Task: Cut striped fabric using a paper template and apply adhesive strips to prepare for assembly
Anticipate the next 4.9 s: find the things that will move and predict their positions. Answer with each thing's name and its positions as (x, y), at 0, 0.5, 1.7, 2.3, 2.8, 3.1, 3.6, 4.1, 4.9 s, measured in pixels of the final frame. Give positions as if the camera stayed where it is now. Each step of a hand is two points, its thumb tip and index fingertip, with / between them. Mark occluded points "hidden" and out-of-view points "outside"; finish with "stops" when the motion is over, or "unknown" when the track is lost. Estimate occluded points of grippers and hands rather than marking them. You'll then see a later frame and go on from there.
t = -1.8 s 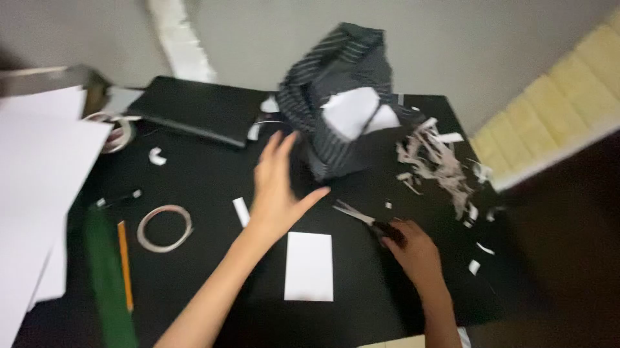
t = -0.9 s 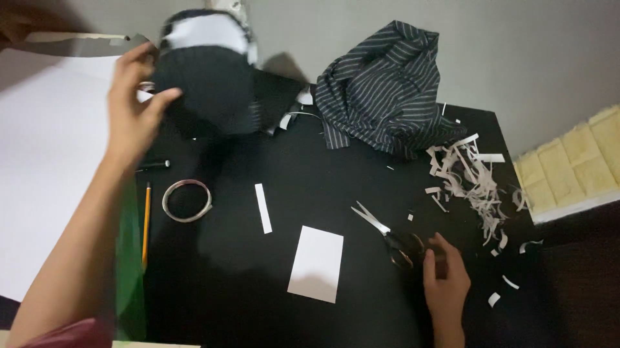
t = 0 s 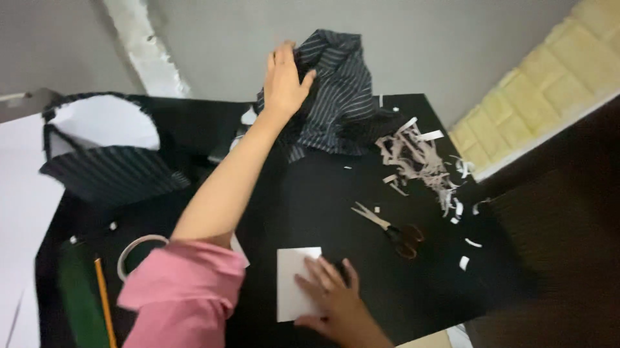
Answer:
large dark striped cloth: (329, 95) (331, 84) (321, 185) (318, 190) (312, 191) stops
white rectangular paper template: (299, 283) (352, 249) (351, 280) (369, 299) (299, 267) (267, 286) (269, 272) (273, 272) (286, 258)
left hand: (314, 70)/(295, 44) (301, 2)/(301, 23) (225, 227)/(251, 229) (309, 281)/(300, 245) (251, 313)/(237, 280) (244, 294)/(236, 265) (261, 297)/(234, 266) (272, 313)/(244, 268) (264, 327)/(242, 236)
right hand: (295, 323)/(295, 278) (351, 271)/(357, 243) (324, 279)/(314, 261) (379, 344)/(370, 321) (312, 295)/(307, 294) (290, 282)/(279, 273) (291, 266)/(274, 250) (285, 268)/(289, 243) (301, 248)/(309, 259)

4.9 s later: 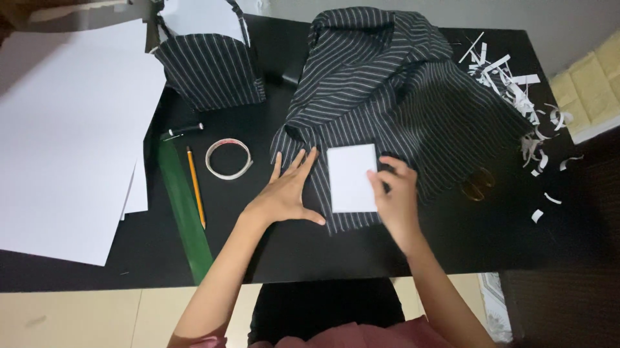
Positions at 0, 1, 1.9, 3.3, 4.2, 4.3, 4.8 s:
white rectangular paper template: (353, 178) (341, 193) stops
orange-handled scissors: (474, 182) (474, 182) (479, 186) (407, 272) (404, 261) (403, 261) (405, 255)
left hand: (329, 230)/(314, 151) (330, 235)/(311, 156) (345, 228)/(345, 209) (340, 220)/(343, 213) stops
right hand: (368, 173)/(373, 185) (347, 187)/(360, 181) (472, 181)/(476, 175) (421, 280)/(416, 314) (400, 265)/(414, 290) (396, 267)/(414, 292) (403, 254)/(411, 291)

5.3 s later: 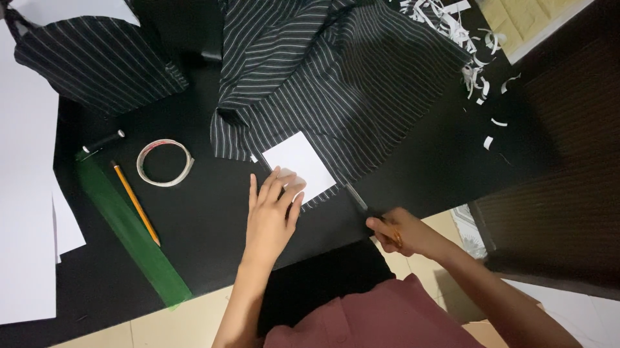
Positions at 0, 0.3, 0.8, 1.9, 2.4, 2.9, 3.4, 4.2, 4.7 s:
orange-handled scissors: (370, 213) (371, 213) (364, 207) (354, 200) (353, 195) (348, 188) (343, 184) (338, 178) (337, 175)
left hand: (303, 197)/(304, 189) (304, 198)/(305, 188) (298, 197)/(257, 155) (300, 199)/(264, 157) (303, 196)/(273, 157) stops
right hand: (365, 219)/(383, 242) (366, 221)/(384, 245) (359, 209)/(379, 238) (349, 204)/(372, 232) (350, 196)/(367, 227) (343, 195)/(367, 221) (341, 187)/(362, 217) (332, 183)/(352, 212) (332, 180)/(354, 204)

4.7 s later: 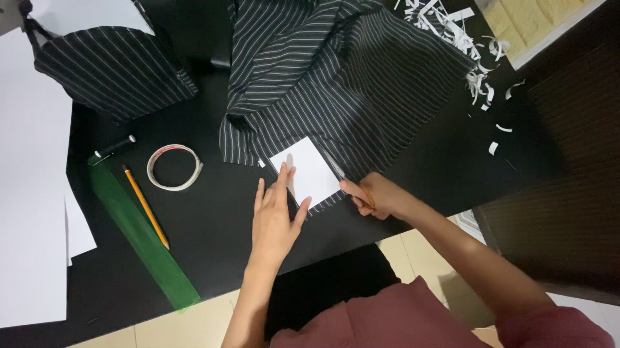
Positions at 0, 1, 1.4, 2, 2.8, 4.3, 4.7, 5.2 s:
orange-handled scissors: (344, 178) (337, 170) (333, 163) (331, 160) (343, 129) (335, 109) (325, 116) (324, 120)
left hand: (310, 200)/(284, 163) (310, 200)/(285, 164) (310, 200)/(285, 164) (310, 200)/(287, 164) (308, 200)/(298, 176) (303, 194)/(294, 171) stops
right hand: (339, 184)/(361, 207) (332, 178)/(349, 201) (324, 165)/(346, 191) (329, 166)/(345, 187) (343, 147)/(374, 142) (347, 120)/(363, 102) (341, 126)/(355, 108) (339, 130)/(355, 112)

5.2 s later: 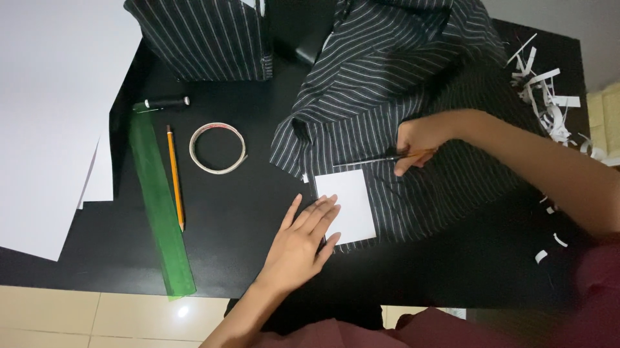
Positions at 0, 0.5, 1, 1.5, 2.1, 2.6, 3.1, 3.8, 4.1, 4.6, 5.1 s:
white rectangular paper template: (346, 207) (346, 207) (346, 207) (346, 207) (346, 207) (346, 207) (338, 219) (334, 214) (263, 151) (265, 174) (265, 174)
orange-handled scissors: (386, 159) (377, 160) (368, 162) (360, 162) (352, 164) (391, 171) (430, 211) (459, 227) (463, 228) (460, 224) (451, 199)
small striped fabric rectangle: hidden hidden hidden hidden hidden hidden (362, 310) (362, 310) (362, 310) (365, 298) (422, 314)
left hand: (339, 235)/(339, 207) (340, 235)/(339, 207) (340, 235)/(340, 207) (340, 235)/(340, 207) (340, 236)/(340, 208) (338, 234)/(335, 211) (334, 213)/(322, 184) (323, 201)/(323, 196) (238, 136)/(237, 134) (362, 226)/(369, 212) (386, 185)/(383, 179)
right hand: (397, 175)/(422, 165) (388, 178)/(414, 169) (384, 178)/(407, 168) (372, 181)/(399, 168) (365, 182)/(390, 170) (398, 200)/(427, 192) (402, 219)/(404, 236) (435, 225)/(415, 228) (437, 226)/(416, 228) (434, 223)/(416, 226) (425, 205)/(419, 228)

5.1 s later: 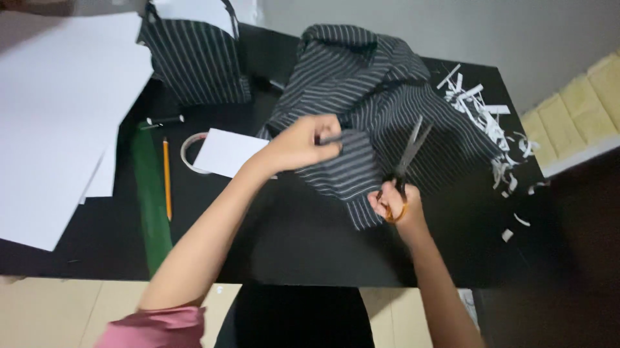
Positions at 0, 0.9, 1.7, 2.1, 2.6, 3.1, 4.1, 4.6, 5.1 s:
orange-handled scissors: (402, 169) (351, 146) (357, 149) (355, 147) (352, 144) (352, 149) (358, 141) stops
small striped fabric rectangle: (339, 166) (328, 22) (335, 30) (331, 28) (334, 18) (333, 13) (345, 18) (345, 33) (348, 29)
left hand: (340, 149)/(336, 143) (320, 48)/(323, 62) (315, 55)/(315, 73) (314, 57)/(315, 74) (311, 47)/(304, 68) (310, 46)/(306, 66) (331, 61)/(322, 83) (331, 65)/(329, 80) (334, 65)/(332, 82)
right hand: (383, 177)/(382, 200) (359, 167)/(335, 177) (351, 174)/(343, 177) (344, 171)/(345, 176) (346, 170)/(351, 178) (345, 172)/(362, 185) (361, 165)/(353, 178) (360, 164)/(350, 177) (349, 166)/(354, 179)

